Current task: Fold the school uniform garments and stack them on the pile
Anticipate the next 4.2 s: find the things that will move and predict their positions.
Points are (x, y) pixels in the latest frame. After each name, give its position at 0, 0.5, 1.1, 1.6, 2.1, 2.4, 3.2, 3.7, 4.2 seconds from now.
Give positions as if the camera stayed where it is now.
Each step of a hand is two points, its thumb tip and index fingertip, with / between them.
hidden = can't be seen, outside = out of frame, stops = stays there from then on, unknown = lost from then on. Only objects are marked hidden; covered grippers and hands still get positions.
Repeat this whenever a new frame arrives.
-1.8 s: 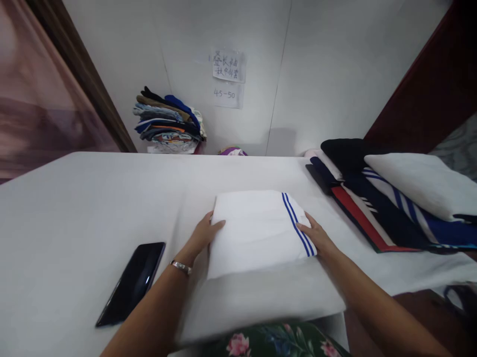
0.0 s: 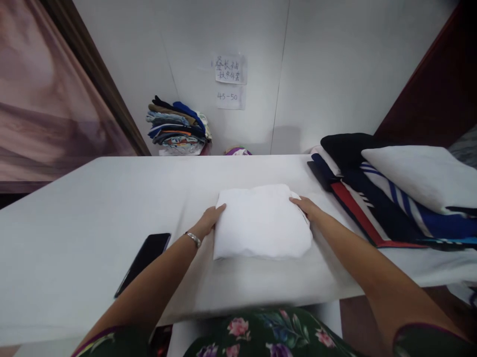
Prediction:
left hand: (228, 205)/(226, 211) (242, 213)/(236, 203) (241, 251)/(243, 228) (236, 248)/(246, 233) (231, 247)/(245, 235) (229, 248)/(244, 234) (237, 250)/(246, 235) (241, 248)/(251, 236) (252, 245)/(252, 226)
right hand: (288, 200)/(288, 200) (278, 206)/(280, 194) (297, 251)/(292, 228) (298, 240)/(283, 233) (292, 247)/(284, 237) (304, 239)/(291, 233) (305, 242)/(288, 233) (309, 247)/(289, 230) (282, 253)/(274, 236)

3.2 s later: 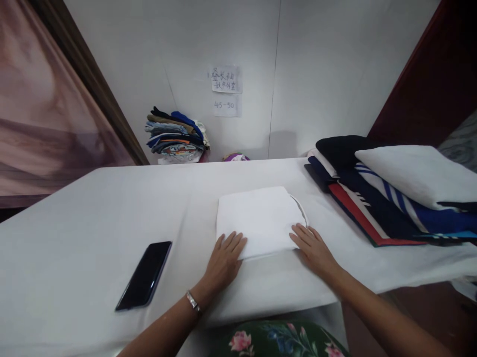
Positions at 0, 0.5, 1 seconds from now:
left hand: (239, 255)/(247, 240) (243, 253)/(252, 240) (254, 250)/(252, 231)
right hand: (306, 244)/(289, 235) (311, 249)/(290, 233) (284, 257)/(275, 239)

